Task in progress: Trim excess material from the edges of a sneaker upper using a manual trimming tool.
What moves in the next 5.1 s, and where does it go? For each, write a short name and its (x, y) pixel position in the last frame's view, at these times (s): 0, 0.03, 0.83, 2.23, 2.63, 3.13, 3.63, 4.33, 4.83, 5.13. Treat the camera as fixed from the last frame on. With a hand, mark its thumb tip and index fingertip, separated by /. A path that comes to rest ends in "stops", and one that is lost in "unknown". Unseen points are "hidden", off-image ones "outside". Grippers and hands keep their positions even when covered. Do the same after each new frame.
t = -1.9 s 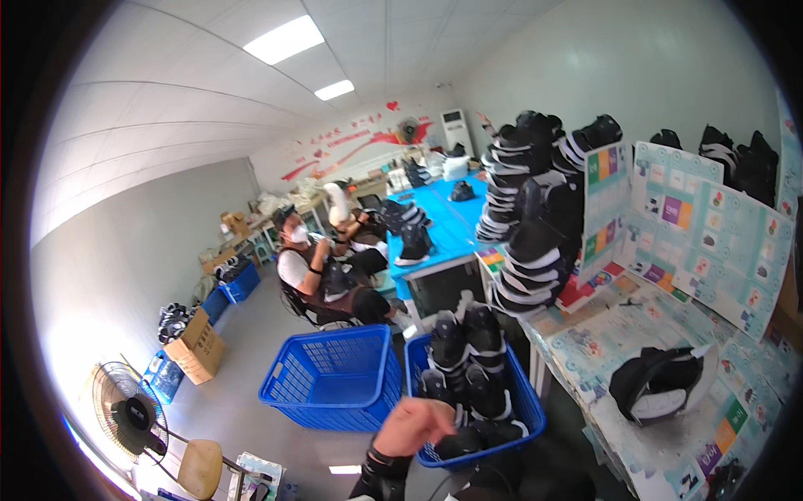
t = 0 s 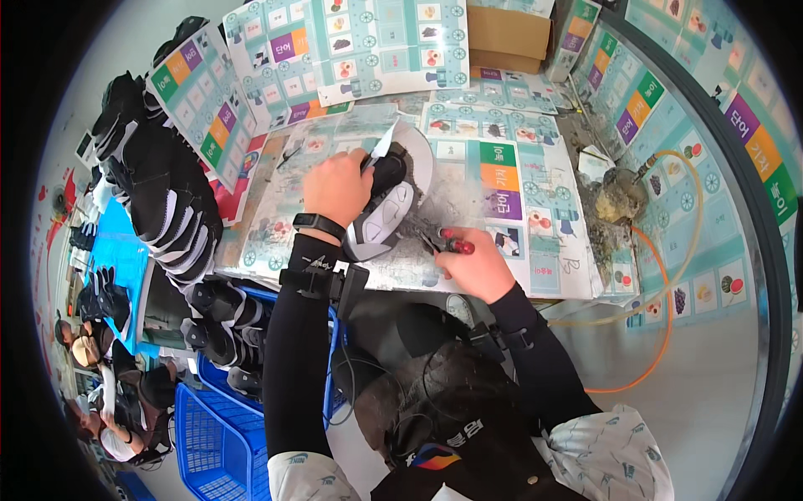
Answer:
black sneaker upper with grey lining: (386, 194) (385, 195) (387, 195) (395, 178) (395, 189) (398, 194) (397, 191) (390, 182) (384, 188) (379, 191)
red-and-black pneumatic hand tool with hoses: (437, 238) (441, 239) (444, 255) (451, 220) (430, 242) (433, 247) (441, 240) (443, 203) (442, 201) (446, 207)
left hand: (369, 165)/(359, 157) (369, 168)/(359, 159) (377, 162)/(359, 159) (389, 123)/(406, 92) (404, 123)/(395, 111) (399, 131)/(394, 118) (388, 140)/(378, 124) (359, 184)/(357, 161) (369, 189)/(360, 173) (356, 200)/(348, 189)
right hand: (443, 245)/(441, 232) (442, 250)/(440, 238) (453, 266)/(452, 261) (461, 239)/(463, 228) (444, 252)/(443, 246) (447, 257)/(442, 250) (451, 256)/(445, 240) (453, 217)/(452, 209) stops

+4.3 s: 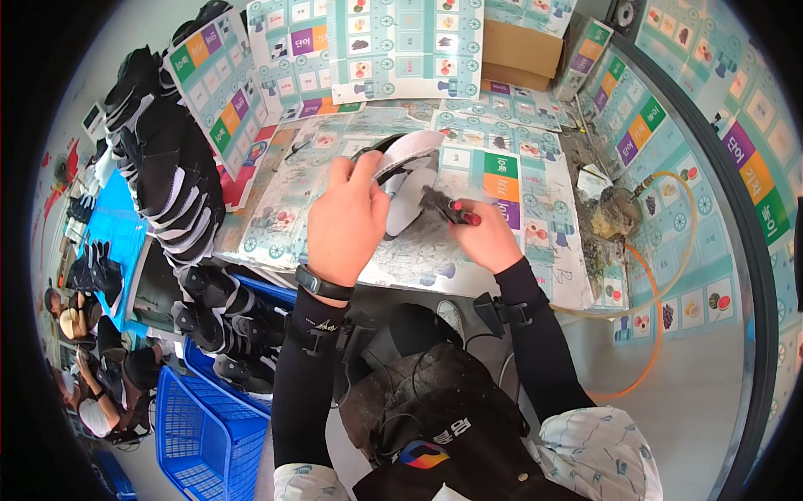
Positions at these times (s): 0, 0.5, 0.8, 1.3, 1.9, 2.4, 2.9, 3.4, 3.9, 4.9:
black sneaker upper with grey lining: (401, 182) (396, 187) (390, 189) (380, 201) (401, 192) (405, 205) (398, 216) (397, 218) (396, 219) (390, 234)
red-and-black pneumatic hand tool with hoses: (448, 208) (447, 206) (451, 212) (431, 225) (455, 229) (470, 205) (450, 232) (464, 227) (459, 250) (525, 234)
left hand: (372, 181)/(372, 159) (382, 186)/(374, 171) (368, 196)/(361, 184) (361, 212)/(342, 188) (372, 161)/(352, 163) (370, 224)/(356, 231) (357, 249)/(348, 249) (357, 250)/(349, 247) (356, 253)/(348, 253) (343, 218)/(357, 200)
right hand: (457, 222)/(456, 215) (456, 221)/(451, 213) (459, 223)/(456, 214) (435, 248)/(429, 243) (460, 254)/(448, 242) (474, 230)/(465, 225) (456, 255)/(454, 251) (471, 241)/(472, 238) (462, 273)/(470, 277) (525, 260)/(511, 243)

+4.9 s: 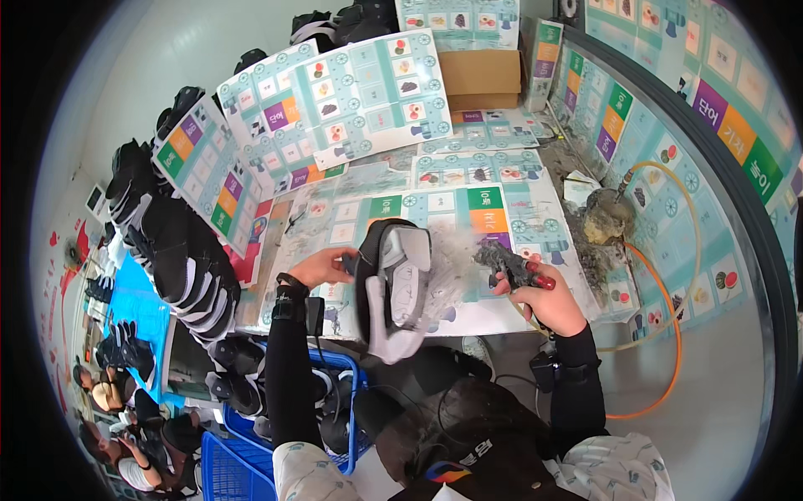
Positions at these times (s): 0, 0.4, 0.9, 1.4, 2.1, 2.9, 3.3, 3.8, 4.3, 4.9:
black sneaker upper with grey lining: (393, 286) (362, 229) (345, 265) (373, 226) (374, 222) (378, 229) (370, 246) (365, 206) (394, 252) (395, 256)
red-and-black pneumatic hand tool with hoses: (512, 266) (515, 259) (531, 270) (503, 275) (460, 277) (480, 264) (478, 275) (493, 265) (488, 265) (487, 278)
left hand: (346, 278)/(357, 259) (317, 236)/(320, 222) (299, 237)/(304, 228) (425, 212)/(435, 209) (423, 212)/(433, 212) (430, 238)/(450, 226) (417, 261)/(432, 223) (376, 220)/(370, 192) (422, 286)/(416, 261) (422, 289)/(414, 267)
right hand: (516, 291)/(500, 277) (518, 284)/(501, 268) (534, 297)/(517, 277) (504, 293)/(502, 281) (470, 288)/(467, 281) (488, 278)/(487, 271) (486, 286)/(486, 274) (497, 285)/(487, 276) (494, 278)/(494, 263) (495, 294)/(493, 287)

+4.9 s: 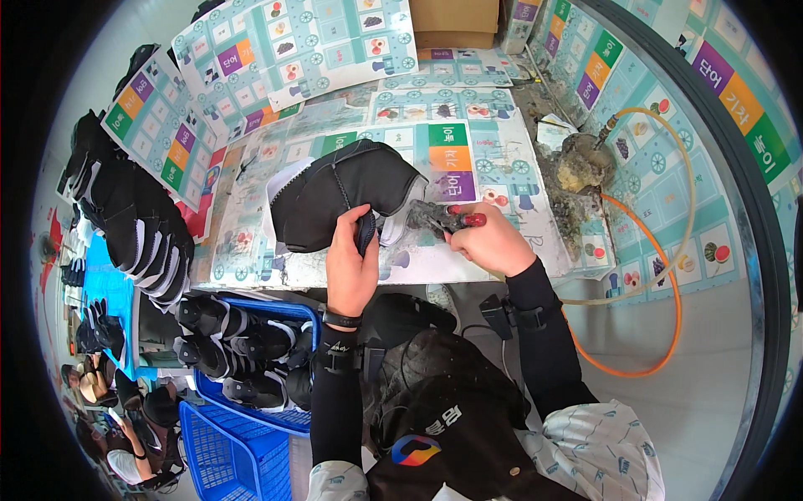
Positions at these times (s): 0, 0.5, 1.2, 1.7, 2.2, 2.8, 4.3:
black sneaker upper with grey lining: (341, 195) (339, 193) (326, 224) (321, 242) (330, 223) (343, 198) (348, 185)
red-and-black pneumatic hand tool with hoses: (444, 219) (441, 224) (508, 215) (508, 215) (508, 215) (496, 187) (457, 271)
left hand: (372, 232)/(363, 207) (370, 226)/(359, 203) (258, 250)/(247, 223) (250, 261)/(243, 235) (258, 231)/(253, 220) (303, 165)/(295, 166) (315, 147)/(317, 131)
right hand: (453, 238)/(452, 230) (449, 242)/(450, 238) (384, 217)/(402, 190) (386, 229)/(394, 188) (383, 251)/(390, 209) (495, 207)/(505, 190) (453, 289)/(453, 277)

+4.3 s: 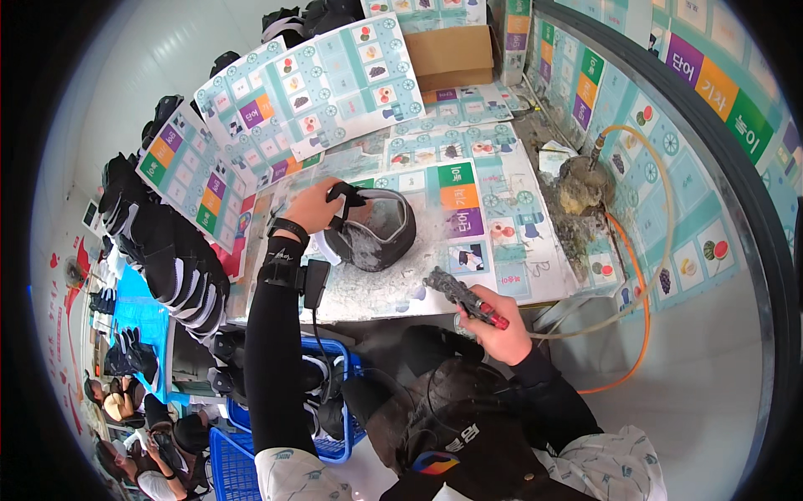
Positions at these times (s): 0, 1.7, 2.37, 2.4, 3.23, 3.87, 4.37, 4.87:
black sneaker upper with grey lining: (371, 228) (367, 224) (371, 233) (370, 233) (369, 231) (331, 402) (172, 409) (149, 353)
red-and-black pneumatic hand tool with hoses: (464, 298) (463, 297) (460, 287) (460, 287) (444, 295) (513, 238) stops
left hand: (340, 196)/(340, 181) (332, 191)/(341, 178) (338, 204)/(356, 193) (339, 204)/(357, 192) (333, 203)/(350, 190) (270, 437)/(272, 434) (167, 402)/(167, 410) (111, 399)/(106, 404)
right hand: (466, 316)/(466, 305) (467, 313)/(465, 296) (459, 312)/(458, 301) (463, 309)/(462, 298) (453, 309)/(448, 292) (430, 344)/(425, 339) (480, 340)/(484, 338) (488, 329)/(494, 327)

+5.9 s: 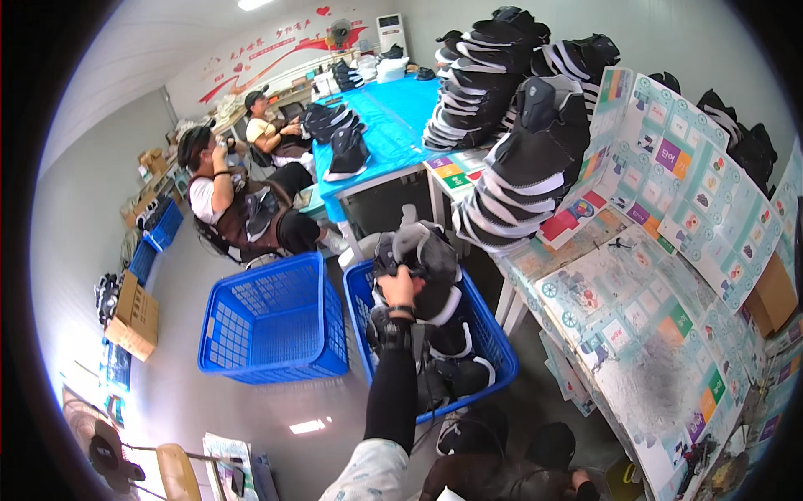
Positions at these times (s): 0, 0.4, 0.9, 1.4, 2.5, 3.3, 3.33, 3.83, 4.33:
black sneaker upper with grey lining: (424, 263) (396, 136) hidden hidden (390, 140) stops
black sneaker upper with grey lining: (542, 135) (542, 135) (541, 132) (543, 49) (624, 429) (618, 422) (618, 424) (633, 418) (626, 367)
left hand: (407, 260)/(401, 268) (386, 131)/(381, 137) (537, 116)/(546, 76) (518, 33)/(532, 24) (614, 440)/(629, 418) (637, 384)/(625, 389) (638, 383)/(626, 387) (627, 402)/(636, 400) (619, 344)/(629, 342)
right hand: (574, 470)/(571, 471) (558, 465)/(558, 466) (555, 460)/(556, 461) (555, 463)/(557, 462) (654, 454)/(669, 433) (673, 418)/(676, 414) (674, 422)/(681, 413) (686, 430)/(689, 426) (647, 427)/(644, 431)

